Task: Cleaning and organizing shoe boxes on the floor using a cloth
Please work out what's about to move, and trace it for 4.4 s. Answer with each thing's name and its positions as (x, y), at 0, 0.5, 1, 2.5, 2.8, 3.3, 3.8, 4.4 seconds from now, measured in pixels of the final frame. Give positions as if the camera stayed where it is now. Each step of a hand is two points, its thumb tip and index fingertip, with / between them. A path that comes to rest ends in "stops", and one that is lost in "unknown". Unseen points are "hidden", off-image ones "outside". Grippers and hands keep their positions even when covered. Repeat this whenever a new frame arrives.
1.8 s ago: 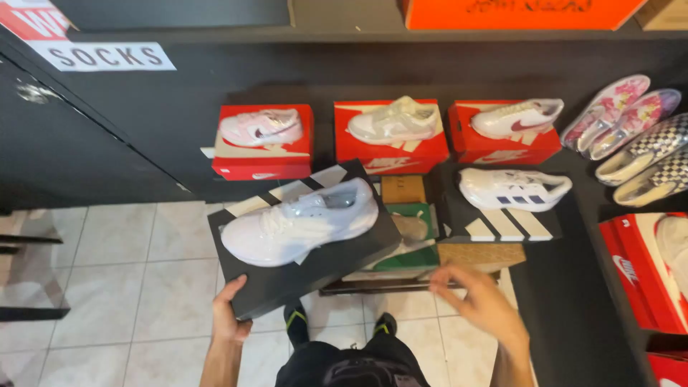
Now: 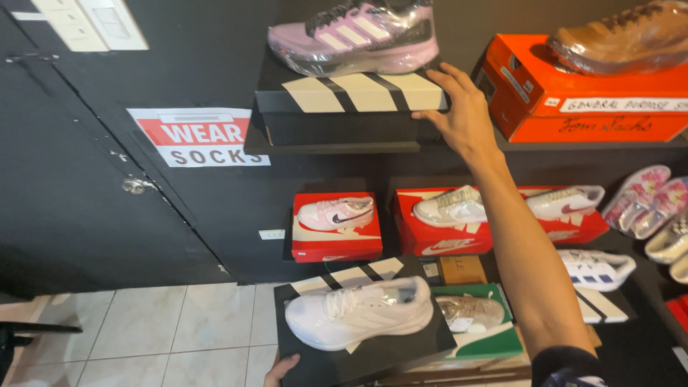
black Adidas shoe box: hidden hidden hidden (311, 322) (363, 333) (435, 330) (467, 281) (459, 258)
plain white sneaker: hidden hidden hidden (302, 309) (354, 315) (432, 315) (470, 270) (463, 239)
black Adidas box with purple sneaker: (349, 86) (364, 86) (369, 79) hidden hidden hidden hidden hidden
right hand: (414, 118)/(429, 74) (422, 117)/(440, 75) (429, 113)/(447, 65) outside outside outside outside outside

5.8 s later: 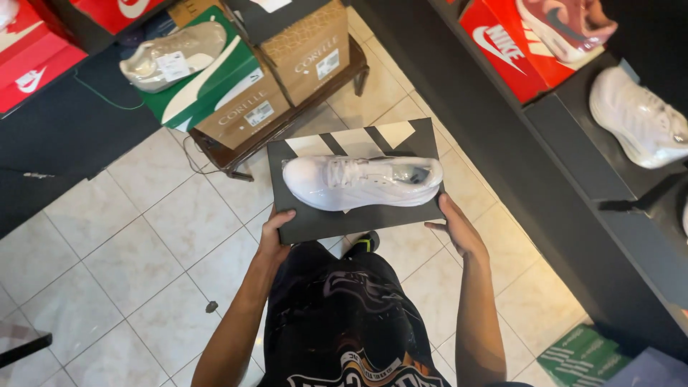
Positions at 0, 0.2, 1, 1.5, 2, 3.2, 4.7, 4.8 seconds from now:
black Adidas shoe box: (357, 183) (338, 176) (310, 137) (313, 149) (311, 142) (326, 116) (327, 96) (332, 97)
plain white sneaker: (361, 182) (344, 177) (316, 140) (311, 150) (308, 144) (326, 118) (324, 87) (329, 86)
white sneaker with navy stripes: outside outside outside outside (331, 65) (325, 35) (364, 47) (364, 47)
left hand: (293, 214)/(287, 190) (276, 214)/(269, 190) (248, 184)/(245, 165) (256, 187)/(254, 178) (257, 183)/(259, 178) (278, 152)/(274, 145) (287, 120)/(272, 123) (293, 120)/(279, 124)
right hand: (441, 191)/(437, 187) (416, 183)/(419, 175) (424, 122)/(403, 125) (392, 85)/(399, 56) (366, 85)/(347, 39) (355, 54)/(340, 12) (381, 64)/(377, 67) (382, 62)/(377, 65)

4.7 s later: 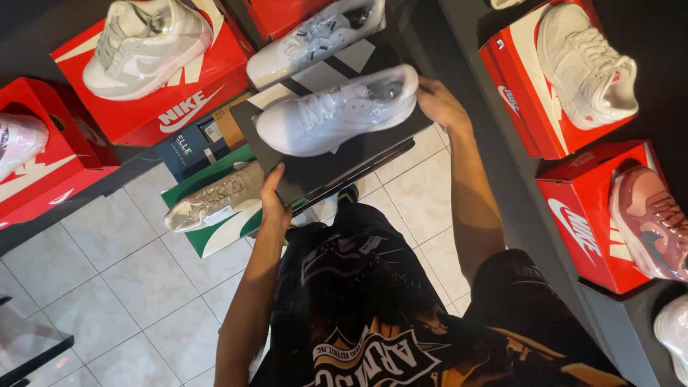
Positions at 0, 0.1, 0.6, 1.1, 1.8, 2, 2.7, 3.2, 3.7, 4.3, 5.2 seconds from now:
black Adidas shoe box: (335, 127) (340, 131) (348, 151) (383, 184) (399, 173) (396, 172) (392, 169) (402, 163) (383, 167) stops
plain white sneaker: (337, 112) (341, 114) (355, 132) (388, 169) (414, 155) (409, 153) (404, 151) (415, 146) (397, 146) stops
left hand: (282, 161)/(274, 158) (288, 161)/(281, 158) (306, 167)/(284, 158) (334, 190)/(305, 170) (344, 187)/(317, 167) (341, 186)/(315, 169) (334, 187)/(311, 174) (340, 188)/(313, 178) (325, 211)/(284, 189) (294, 323)/(294, 330) (209, 341)/(217, 327)
right hand: (408, 82)/(404, 83) (409, 80)/(404, 82) (440, 90)/(432, 87) (475, 124)/(467, 119) (487, 122)/(478, 116) (488, 118)/(479, 114) (497, 114)/(482, 113) (508, 118)/(488, 117) (529, 123)/(492, 117) (458, 222)/(451, 223) (442, 347)/(445, 335)

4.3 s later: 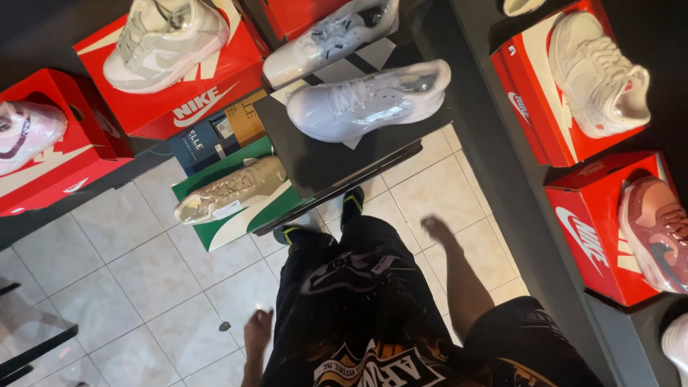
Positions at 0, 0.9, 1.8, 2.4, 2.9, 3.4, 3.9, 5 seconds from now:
left hand: (267, 309)/(267, 317) (179, 322)/(187, 309) (343, 233)/(335, 214) (377, 246)/(361, 232) (414, 269)/(400, 258) (481, 376)/(468, 350) outside/(435, 369) (403, 329)/(398, 320)
right hand: (427, 217)/(421, 219) (411, 323)/(414, 314) outside outside outside outside outside outside

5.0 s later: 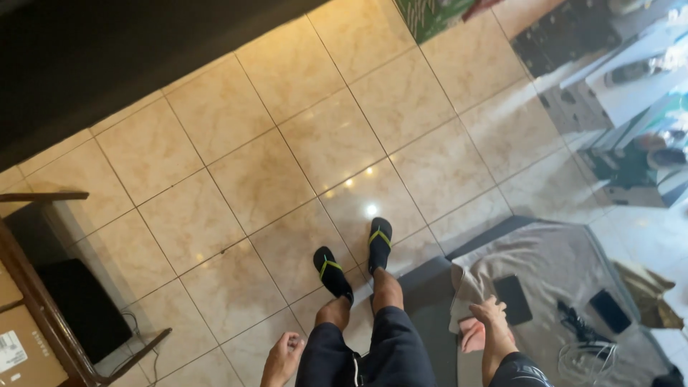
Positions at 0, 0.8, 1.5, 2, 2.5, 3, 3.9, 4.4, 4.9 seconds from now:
pink cloth: (472, 334) (487, 360) (463, 353) (525, 331) (583, 160) (614, 121) (505, 70) (507, 65) outside
left hand: (302, 343)/(298, 339) (275, 362)/(271, 355) (319, 337)/(302, 329) (371, 288)/(348, 269) (457, 190)/(437, 195) (513, 131)/(490, 141) outside outside outside
right hand: (470, 305)/(489, 297) (498, 351)/(495, 356) (474, 342)/(478, 327) (512, 295)/(515, 311) (573, 160)/(576, 142) (606, 111)/(607, 113) (498, 69)/(488, 66) (508, 64)/(497, 66) outside

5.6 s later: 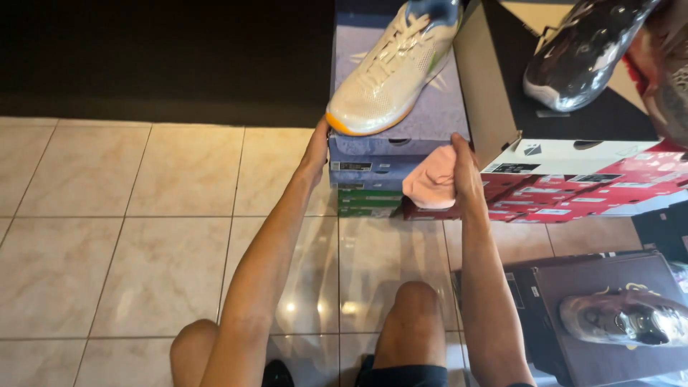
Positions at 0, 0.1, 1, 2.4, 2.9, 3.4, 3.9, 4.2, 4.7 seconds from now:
pink cloth: (431, 180) (430, 174) (432, 200) (319, 260) (334, 284) (348, 303) (345, 301) (341, 302) (346, 299)
lavender Nike shoe box: (398, 91) (399, 83) (394, 101) (217, 175) (184, 195) (176, 234) (173, 236) (164, 239) (173, 233)
white sneaker with orange sole and blue collar: (392, 70) (394, 62) (386, 80) (217, 167) (200, 203) (192, 245) (193, 253) (181, 256) (190, 237)
left hand: (332, 110)/(334, 113) (331, 110)/(326, 105) (322, 108)/(336, 129) (159, 213)/(176, 215) (150, 235)/(169, 233) (157, 277)/(173, 273) (151, 279)/(161, 279) (129, 277)/(142, 283) (201, 277)/(159, 257)
right hand: (450, 125)/(455, 134) (454, 121)/(455, 133) (466, 150)/(438, 164) (315, 210)/(314, 223) (303, 256)/(314, 240) (323, 277)/(336, 273) (320, 275)/(332, 272) (315, 277)/(329, 274) (321, 277)/(335, 275)

